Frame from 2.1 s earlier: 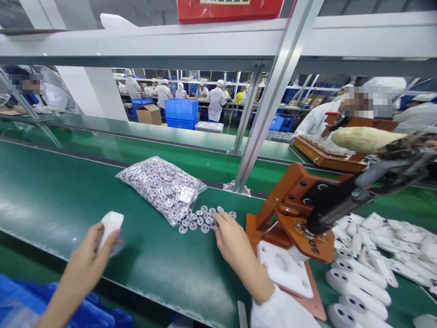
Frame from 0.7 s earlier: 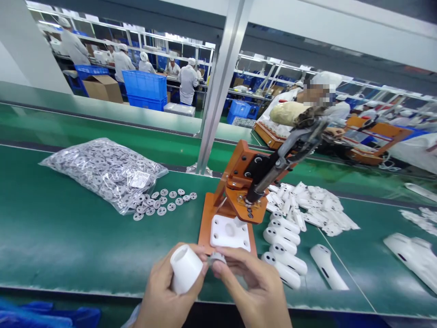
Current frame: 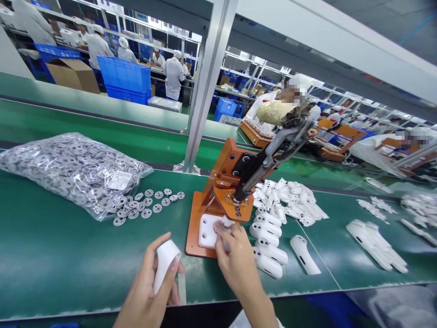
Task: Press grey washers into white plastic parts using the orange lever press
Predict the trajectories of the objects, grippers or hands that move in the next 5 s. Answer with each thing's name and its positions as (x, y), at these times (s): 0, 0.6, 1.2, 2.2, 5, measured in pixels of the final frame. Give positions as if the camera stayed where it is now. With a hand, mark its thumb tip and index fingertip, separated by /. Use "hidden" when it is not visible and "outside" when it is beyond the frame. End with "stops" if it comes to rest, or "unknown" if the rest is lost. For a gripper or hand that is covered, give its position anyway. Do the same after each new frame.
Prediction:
grey round washer: (223, 248) (232, 240) hidden hidden hidden
white curved plastic shell: (166, 264) (187, 272) (190, 282) (221, 246) hidden
left hand: (175, 252)/(167, 236) (194, 265)/(192, 253) (198, 270)/(193, 245) unknown
right hand: (221, 235)/(213, 226) (223, 232)/(216, 231) (220, 225)/(218, 226) (230, 231)/(221, 230) (321, 193)/(319, 190)

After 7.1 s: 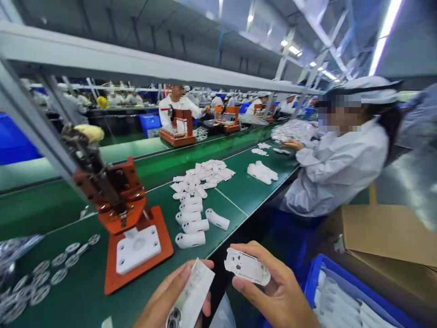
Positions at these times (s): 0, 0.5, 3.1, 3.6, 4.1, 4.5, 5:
grey round washer: (174, 319) outside hidden hidden hidden hidden hidden
white curved plastic shell: (191, 295) outside (236, 174) (243, 178) stops
white curved plastic shell: (217, 219) (217, 219) (216, 221) (230, 217) (205, 244) (162, 290) (166, 294)
flat white plastic cover: (247, 266) (212, 295) hidden hidden hidden hidden hidden
flat white plastic cover: hidden hidden hidden (217, 183) (216, 247) (203, 279) (206, 277)
left hand: (192, 263)/(211, 265) (184, 285)/(190, 317) (214, 241)/(219, 222) (218, 220)/(225, 212) unknown
right hand: (233, 274)/(229, 251) (201, 293)/(196, 286) (229, 184)/(227, 176) (217, 184)/(215, 185) (221, 238)/(206, 240) (188, 271)/(190, 272) (188, 276)/(185, 268)

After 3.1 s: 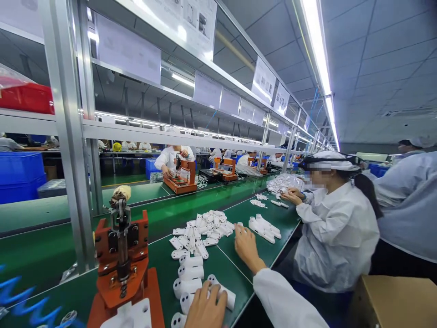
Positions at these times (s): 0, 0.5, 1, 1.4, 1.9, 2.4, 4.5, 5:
white curved plastic shell: (239, 229) (246, 235) stops
white curved plastic shell: (222, 292) (238, 288) (213, 327) outside outside outside (238, 240) (237, 228)
flat white plastic cover: hidden (220, 238) outside outside outside outside hidden hidden
left hand: (218, 326)/(224, 295) (223, 290)/(230, 278) unknown
right hand: (232, 240)/(230, 230) (220, 240)/(218, 240) (232, 317)/(212, 320) outside outside outside (248, 251)/(244, 240) (242, 237)/(244, 230)

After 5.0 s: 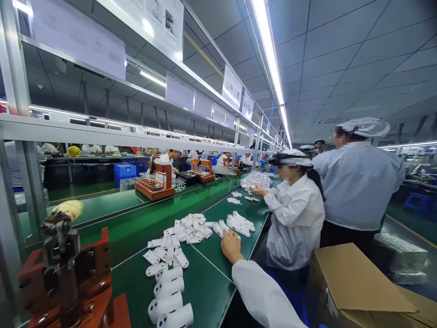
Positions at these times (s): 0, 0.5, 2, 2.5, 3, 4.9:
white curved plastic shell: (217, 230) (222, 240) stops
white curved plastic shell: (169, 274) (171, 277) hidden outside outside (202, 312)
flat white plastic cover: hidden (192, 240) outside outside outside (221, 319)
right hand: (222, 239)/(224, 231) (190, 245)/(190, 236) outside outside outside (215, 304)/(208, 313)

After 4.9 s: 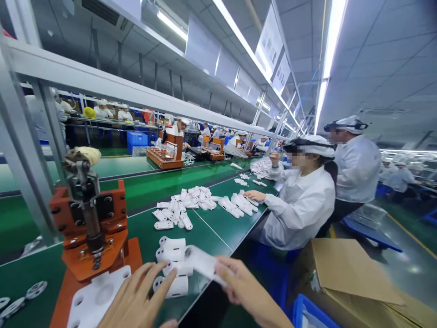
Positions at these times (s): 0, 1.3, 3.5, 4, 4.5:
white curved plastic shell: (172, 243) (182, 255) hidden (220, 226) (221, 225)
right hand: (214, 259)/(206, 264) (202, 215)/(202, 222) unknown

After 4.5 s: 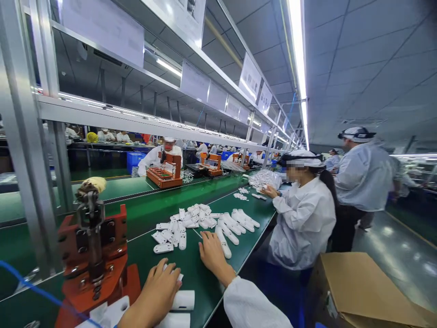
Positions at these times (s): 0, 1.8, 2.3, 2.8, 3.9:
white curved plastic shell: (172, 276) outside outside outside outside
left hand: (175, 281)/(179, 272) outside outside outside outside
right hand: (202, 243)/(200, 232) outside outside outside outside

